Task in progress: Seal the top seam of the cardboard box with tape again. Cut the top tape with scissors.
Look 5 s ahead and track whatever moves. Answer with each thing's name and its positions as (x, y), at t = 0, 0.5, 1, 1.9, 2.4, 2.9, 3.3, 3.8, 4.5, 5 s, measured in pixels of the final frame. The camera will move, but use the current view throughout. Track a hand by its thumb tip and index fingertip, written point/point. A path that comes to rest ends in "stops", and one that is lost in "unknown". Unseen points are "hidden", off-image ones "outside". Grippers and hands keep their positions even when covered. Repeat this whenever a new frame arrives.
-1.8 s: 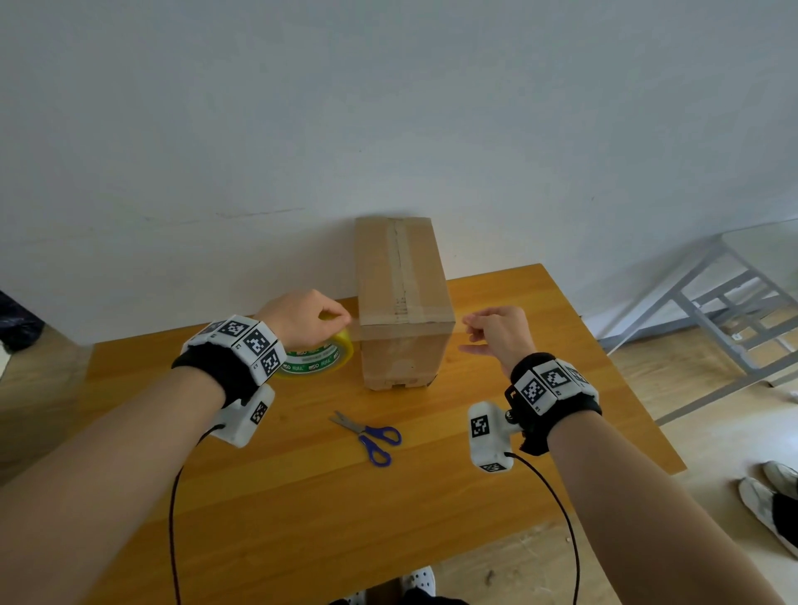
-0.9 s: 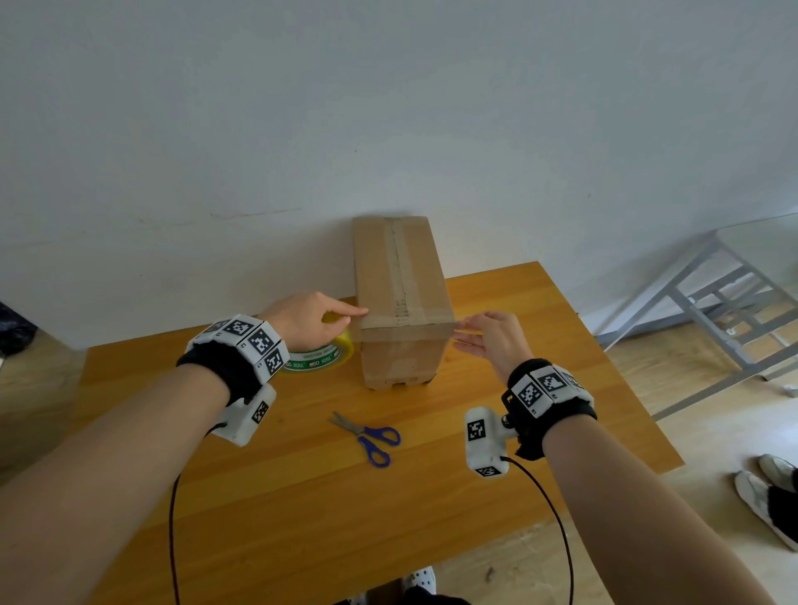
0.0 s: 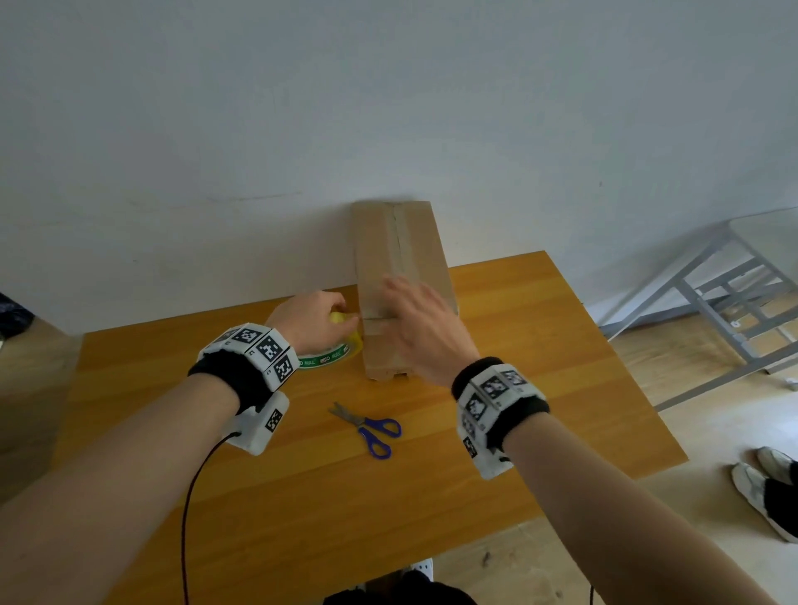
yellowish roll of packing tape: (325, 343) (303, 342) (296, 347) (301, 352) (301, 348) (302, 352) (304, 347) (306, 335) (304, 369) (298, 391)
blue-handled scissors: (365, 427) (365, 427) (365, 427) (360, 423) (350, 399) (342, 374) (349, 374) (354, 377) (360, 379) (362, 381)
left hand: (362, 314)/(350, 306) (340, 334)/(339, 311) (330, 334)/(331, 322) (324, 341)/(332, 329) (324, 339)/(329, 327) (327, 340)/(331, 332) (328, 334)/(333, 324) (329, 330)/(332, 322) (318, 372)/(312, 375) (320, 412)/(325, 413)
right hand: (387, 319)/(383, 281) (370, 342)/(356, 307) (364, 407)/(365, 395) (375, 439)/(385, 427) (338, 411)/(348, 409) (334, 384)/(338, 397) (344, 382)/(349, 397) (351, 389)/(361, 401) (357, 395)/(373, 406) (357, 395)/(375, 405)

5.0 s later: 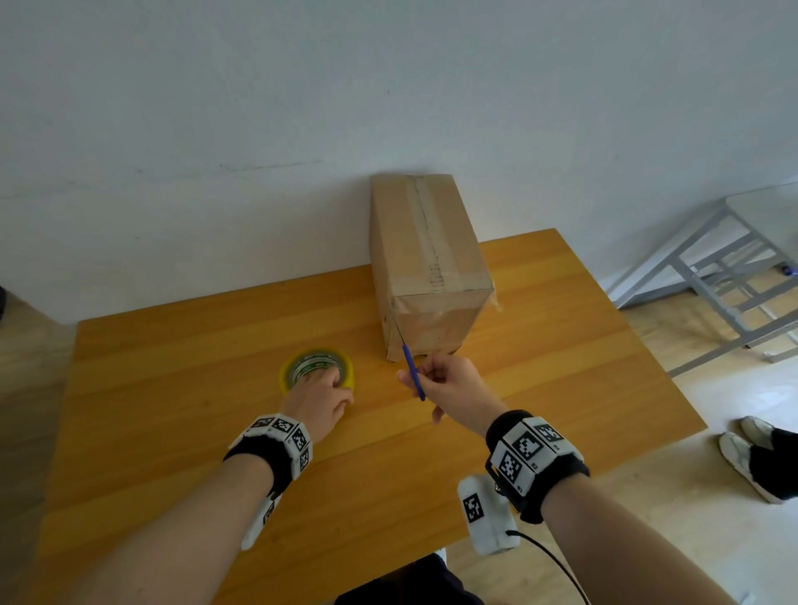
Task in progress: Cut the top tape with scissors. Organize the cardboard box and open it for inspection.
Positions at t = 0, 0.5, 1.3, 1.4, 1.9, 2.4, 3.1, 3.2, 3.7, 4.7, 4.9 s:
blue-handled scissors: (408, 357) (411, 357) (402, 406) stops
left hand: (348, 395)/(352, 396) (343, 321)/(356, 285) (365, 294)/(407, 284) (374, 293)/(405, 284) (396, 294)/(401, 288) (381, 295)/(374, 278) (387, 295)/(373, 279) (390, 296)/(377, 281) (384, 297)/(370, 292) (397, 305)/(405, 280) (392, 304)/(406, 280)
right hand: (398, 372)/(414, 383) (399, 374)/(419, 383) (404, 428)/(425, 423) (413, 427)/(425, 406) (421, 423)/(424, 416) (504, 303)/(485, 318) (497, 290)/(495, 296) (491, 289)/(486, 295) (492, 282)/(492, 284) (482, 293)/(478, 277) (480, 292)/(478, 280)

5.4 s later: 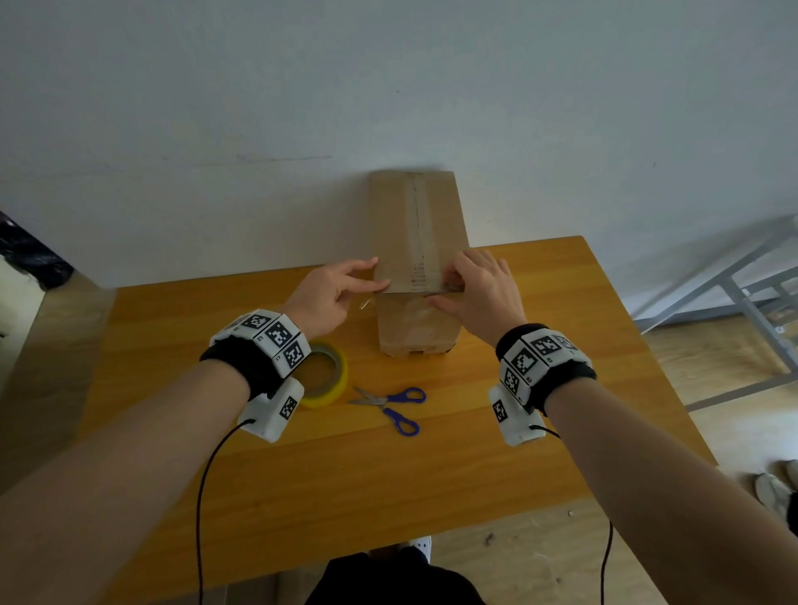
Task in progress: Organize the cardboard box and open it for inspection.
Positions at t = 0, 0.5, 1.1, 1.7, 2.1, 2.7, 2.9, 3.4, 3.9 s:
left hand: (351, 293)/(385, 279) (373, 298)/(385, 284) (389, 302)/(383, 298) (390, 312)/(403, 282) (391, 310)/(400, 284) (399, 303)/(400, 290) (401, 300)/(399, 293) (406, 303)/(398, 296) (391, 291)/(385, 272)
right hand: (431, 301)/(453, 285) (388, 304)/(414, 295) (484, 308)/(493, 299) (502, 316)/(485, 291) (480, 310)/(489, 303) (479, 306)/(496, 305) (478, 305)/(494, 306) (476, 304)/(490, 303) (461, 322)/(469, 312)

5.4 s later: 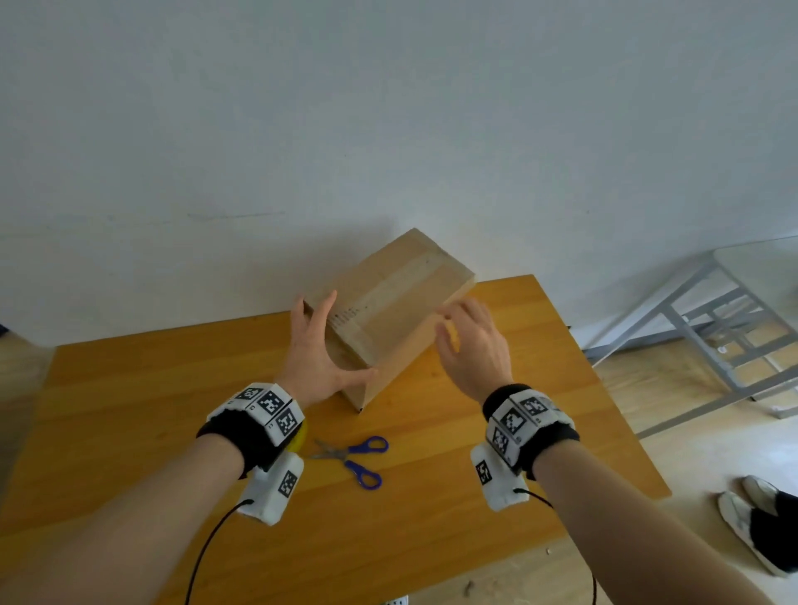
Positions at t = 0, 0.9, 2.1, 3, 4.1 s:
brown cardboard box: (390, 317) (378, 297) (384, 348) (383, 339) (378, 331)
left hand: (379, 372)/(334, 290) (318, 317)/(301, 305) (284, 331)/(284, 306) (275, 314)/(290, 335) (293, 331)/(302, 332)
right hand: (439, 323)/(435, 317) (448, 303)/(438, 295) (459, 329)/(454, 310) (485, 300)/(456, 310) (460, 319)/(443, 315)

